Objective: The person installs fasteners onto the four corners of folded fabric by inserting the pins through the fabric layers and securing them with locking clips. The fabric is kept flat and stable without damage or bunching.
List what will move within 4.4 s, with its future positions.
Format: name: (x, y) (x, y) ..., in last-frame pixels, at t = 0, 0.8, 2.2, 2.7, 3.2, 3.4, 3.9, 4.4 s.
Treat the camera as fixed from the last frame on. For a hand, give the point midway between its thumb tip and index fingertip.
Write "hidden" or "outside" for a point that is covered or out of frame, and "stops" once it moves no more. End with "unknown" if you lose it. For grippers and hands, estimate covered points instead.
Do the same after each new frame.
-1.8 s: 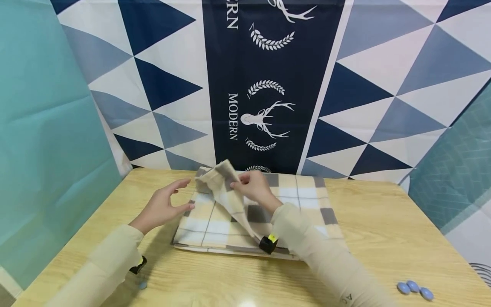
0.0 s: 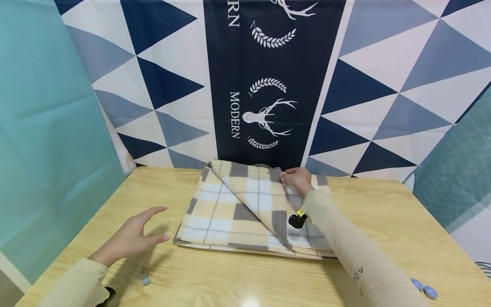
pin with round light-blue head: (147, 281) (147, 281) hidden (165, 264) (179, 233) (187, 221) (195, 207) (197, 206)
left hand: (176, 222) (175, 225) (159, 282) (175, 267) (191, 237) (199, 222) (205, 207) (207, 204)
right hand: (290, 175) (220, 229) (224, 239) (213, 236) (217, 208) (220, 202) stops

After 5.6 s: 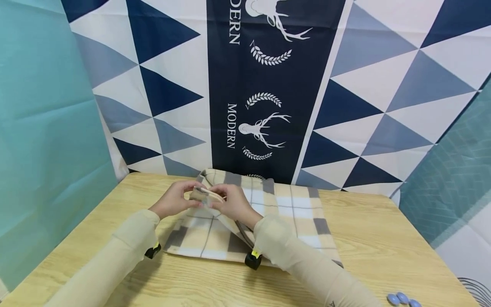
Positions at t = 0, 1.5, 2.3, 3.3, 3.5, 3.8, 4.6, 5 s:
blue oval locking clip: (394, 299) (394, 299) (394, 299) (394, 299) (394, 299) (394, 299) (336, 242) (288, 209)
left hand: (213, 198) (209, 196) (210, 197) (202, 208) stops
right hand: (215, 199) (215, 193) (217, 198) (371, 252) (381, 272) (394, 296) (341, 244) (294, 212)

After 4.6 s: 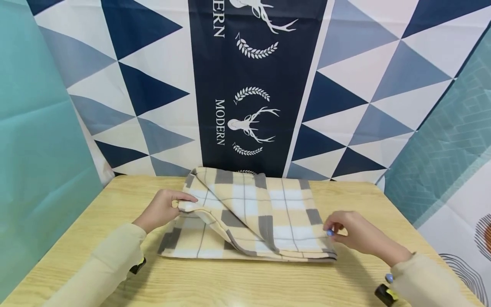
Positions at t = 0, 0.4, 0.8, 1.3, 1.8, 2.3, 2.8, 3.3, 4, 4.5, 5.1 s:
blue oval locking clip: (330, 233) (282, 203) (237, 190) (215, 191) (205, 192) (206, 193) (206, 194) stops
right hand: (335, 235) (287, 206) (243, 193) (221, 193) (211, 193) stops

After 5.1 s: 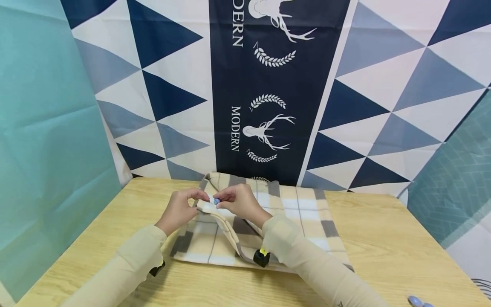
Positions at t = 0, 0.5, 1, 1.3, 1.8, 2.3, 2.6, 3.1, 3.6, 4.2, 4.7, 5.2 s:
pin with round light-blue head: hidden hidden hidden hidden (219, 198) (240, 189) (252, 184) (268, 177) (268, 184) stops
left hand: (211, 205) (212, 206) (212, 205) (215, 205) (207, 196) (191, 203) (186, 211) (179, 216) (176, 221) (167, 226) (170, 235) (169, 266)
right hand: (223, 201) (223, 202) (228, 209) (225, 221) (235, 210) (260, 185) (270, 178) (284, 184) (286, 188) (229, 214) (223, 260) (222, 253)

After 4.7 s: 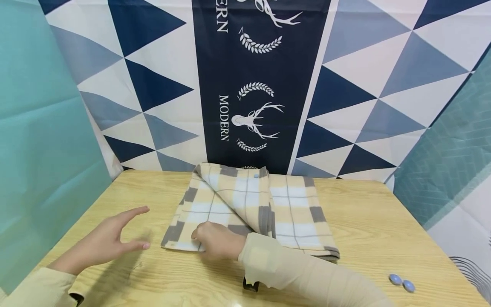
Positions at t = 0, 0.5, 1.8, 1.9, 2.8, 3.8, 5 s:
small clear pin: (140, 265) hidden (138, 261) (139, 260) (140, 263) (187, 207) (189, 203)
left hand: (159, 225) (159, 256) (141, 281) (140, 281) (144, 281) (192, 212) (197, 205)
right hand: (212, 249) (212, 242) (210, 242) (208, 243) (203, 240) (210, 198) (210, 198)

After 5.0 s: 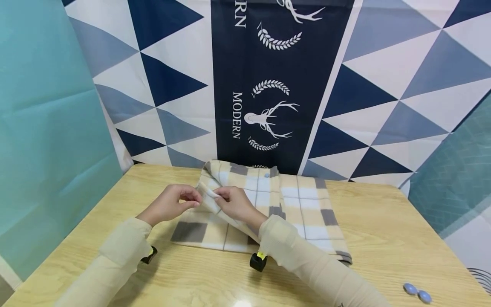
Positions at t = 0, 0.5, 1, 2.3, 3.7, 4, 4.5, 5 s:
left hand: (208, 203) (210, 193) (217, 193) (213, 195) (221, 199) (221, 204) (218, 205) (218, 207)
right hand: (221, 197) (223, 194) (220, 194) (216, 196) (238, 198) (291, 204) (372, 239) (407, 278)

